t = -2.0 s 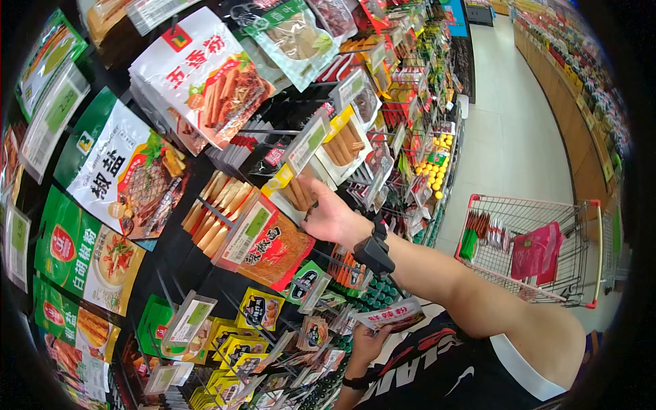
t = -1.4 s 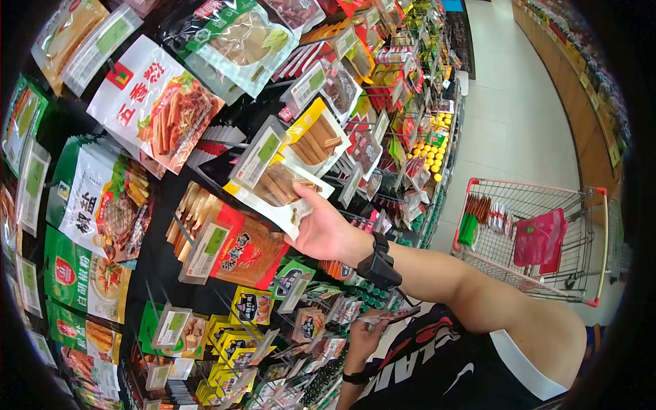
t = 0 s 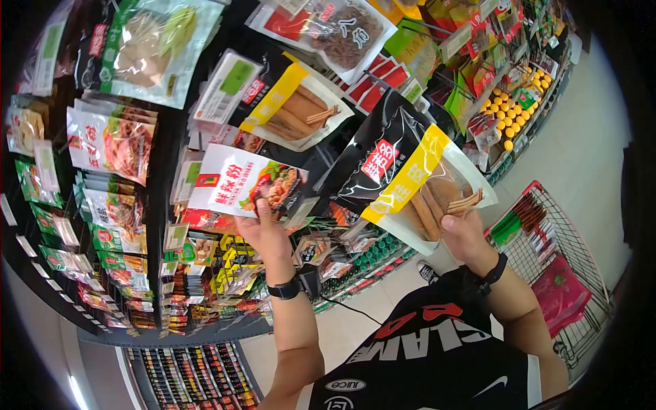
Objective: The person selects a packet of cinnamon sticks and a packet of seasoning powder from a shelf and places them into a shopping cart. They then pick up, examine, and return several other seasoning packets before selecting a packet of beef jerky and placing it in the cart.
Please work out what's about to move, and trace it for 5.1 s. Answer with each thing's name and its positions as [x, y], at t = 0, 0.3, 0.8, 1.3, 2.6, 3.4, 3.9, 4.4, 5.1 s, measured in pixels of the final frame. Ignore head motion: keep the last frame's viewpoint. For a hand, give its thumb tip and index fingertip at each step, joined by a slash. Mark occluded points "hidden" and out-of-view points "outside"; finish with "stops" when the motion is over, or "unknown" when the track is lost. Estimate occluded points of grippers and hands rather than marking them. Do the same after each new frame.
black and yellow cinnamon stick packet: [410, 172] [400, 176] [412, 179] [400, 186] [404, 192] [390, 150] [364, 130] [334, 109] [325, 100]
white and red seasoning powder packet: [248, 183] [254, 177] [251, 179] [237, 187] [243, 160] [224, 168] [212, 173] stops
left hand: [262, 197]/[248, 187] [263, 193]/[248, 183] [264, 189]/[248, 182] [255, 198]/[234, 193] [246, 175]/[240, 170] [249, 184]/[214, 180] [242, 188]/[205, 158] [203, 200]/[157, 148] [197, 211]/[156, 156]
right hand: [443, 218]/[434, 180] [435, 210]/[424, 184] [442, 202]/[434, 180] [431, 213]/[425, 184] [436, 230]/[431, 191] [408, 204]/[400, 163] [365, 179]/[369, 147] [332, 171]/[334, 132] [320, 149]/[321, 118]

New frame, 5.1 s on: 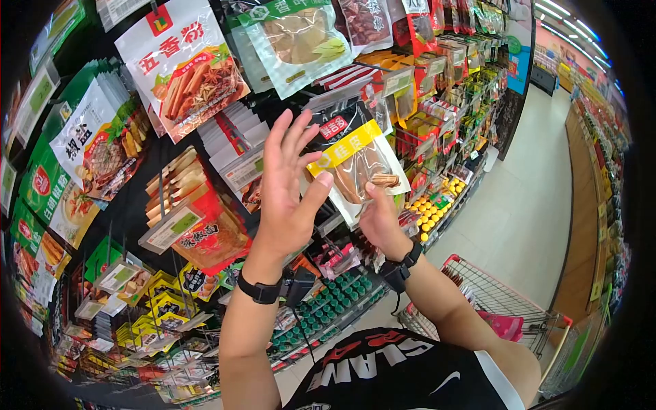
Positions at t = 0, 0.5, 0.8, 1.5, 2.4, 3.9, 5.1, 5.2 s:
black and yellow cinnamon stick packet: [354, 159] [345, 153] [335, 151] [330, 164] stops
clear hinged price tag holder with green label: [246, 169] [246, 169] [246, 169] [255, 163] [249, 142] hidden hidden hidden
left hand: [328, 174]/[289, 111] [343, 222]/[299, 155] [339, 270]/[325, 219] [262, 233]/[224, 192] [279, 217]/[235, 154] [451, 321]/[456, 313] [429, 316]/[431, 310] [428, 317]/[431, 310]
right hand: [367, 183]/[360, 167] [347, 172]/[336, 170] [344, 168]/[332, 176] [359, 204]/[356, 188] [329, 212]/[323, 180] [458, 325]/[463, 322] [458, 316]/[465, 312] [459, 318]/[466, 314]

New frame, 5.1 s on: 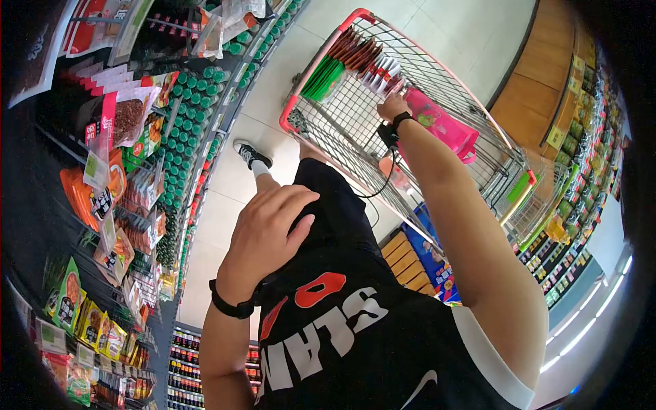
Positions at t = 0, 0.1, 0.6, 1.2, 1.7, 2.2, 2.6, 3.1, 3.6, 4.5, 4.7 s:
white and red seasoning powder packet: hidden hidden [394, 89] [343, 216] [144, 314] [161, 351] [168, 360] [168, 391] [147, 384] hidden hidden
left hand: [310, 217]/[313, 196] [309, 218]/[313, 197] [303, 220]/[305, 201] [311, 249]/[292, 215] [174, 330]/[160, 315] [198, 355]/[179, 338] [201, 371]/[184, 358] [238, 395]/[208, 404] [224, 387]/[192, 396] unknown
right hand: [380, 106]/[391, 99] [382, 107]/[393, 99] [383, 102]/[390, 106] [364, 236]/[342, 212] [230, 398]/[200, 386] [198, 366]/[188, 353] [187, 358]/[174, 348] [183, 394]/[169, 374] [156, 390]/[151, 370] unknown

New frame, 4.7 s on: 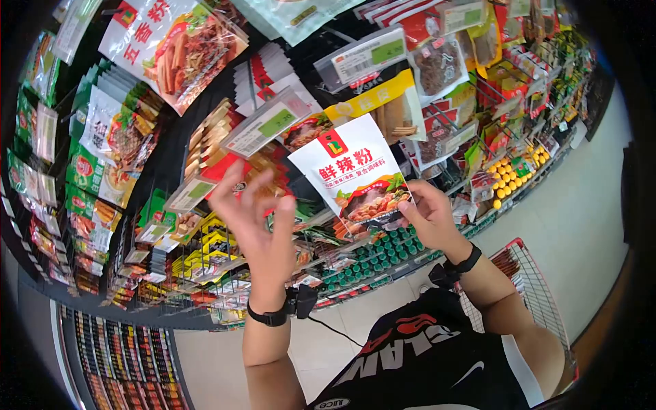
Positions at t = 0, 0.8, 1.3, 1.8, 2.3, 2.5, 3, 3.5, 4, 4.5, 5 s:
white and red seasoning powder packet: [354, 176] [312, 150] [308, 139] [289, 126] stops
clear hinged price tag holder with green label: [266, 123] [247, 109] [268, 124] [268, 124] [268, 124] [268, 124] [268, 124] [268, 124] hidden hidden hidden
left hand: [285, 194]/[243, 169] [295, 195]/[234, 138] [345, 241]/[336, 199] [324, 314]/[325, 303] [332, 353]/[340, 344] [340, 369]/[354, 356] [330, 386]/[363, 377] [365, 387]/[394, 367] [402, 378]/[446, 361] [431, 379]/[465, 356] [426, 386]/[454, 360]
right hand: [400, 204]/[394, 190] [362, 171]/[358, 162] [346, 170]/[345, 136] [313, 174]/[314, 131] [327, 242]/[332, 227] [365, 290]/[367, 285] [391, 326]/[401, 310] [411, 314]/[418, 299] [495, 304]/[509, 285] [498, 310]/[504, 302] [500, 308]/[501, 309]

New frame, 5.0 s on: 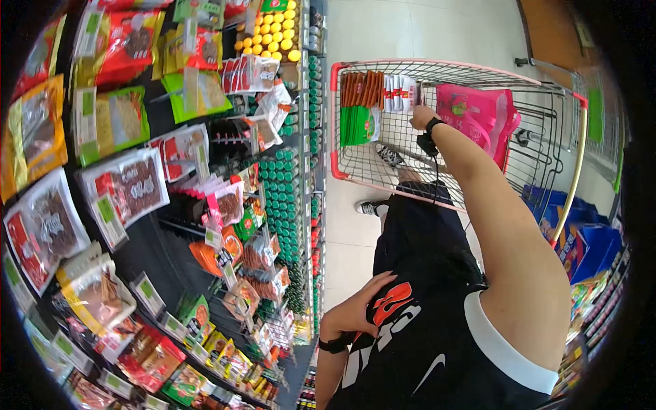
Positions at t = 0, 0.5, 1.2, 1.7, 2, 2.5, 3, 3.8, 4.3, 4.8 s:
white and red seasoning powder packet: [422, 97] [425, 96] hidden hidden hidden [331, 261] [312, 291] [309, 342] [302, 361] [302, 358]
left hand: [380, 341]/[395, 276] [369, 347]/[385, 307] [386, 349]/[391, 320] [387, 347]/[386, 325] [390, 344]/[392, 322] [374, 379]/[363, 369] [361, 343]/[345, 324] [324, 342]/[320, 337] [317, 378]/[314, 372] [317, 360]/[316, 351]
right hand: [413, 120]/[416, 117] [422, 114]/[432, 108] [368, 166]/[356, 152] [349, 234]/[335, 220] [345, 250]/[331, 237] [338, 277]/[325, 266] [314, 302]/[312, 292] [306, 363]/[289, 341] [345, 346]/[329, 331] [311, 363]/[304, 358]

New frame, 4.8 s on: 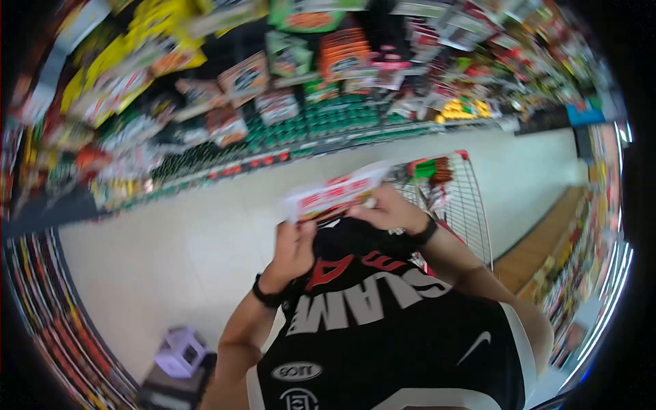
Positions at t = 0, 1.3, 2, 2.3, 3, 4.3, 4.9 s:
white and red seasoning powder packet: [336, 195] [483, 26] outside outside outside stops
left hand: [309, 223]/[315, 213] [480, 19]/outside unknown
right hand: [348, 213]/[340, 198] [494, 52]/[479, 51] [474, 2]/outside [473, 2]/outside outside [460, 24]/[472, 0] [460, 164]/[466, 159]

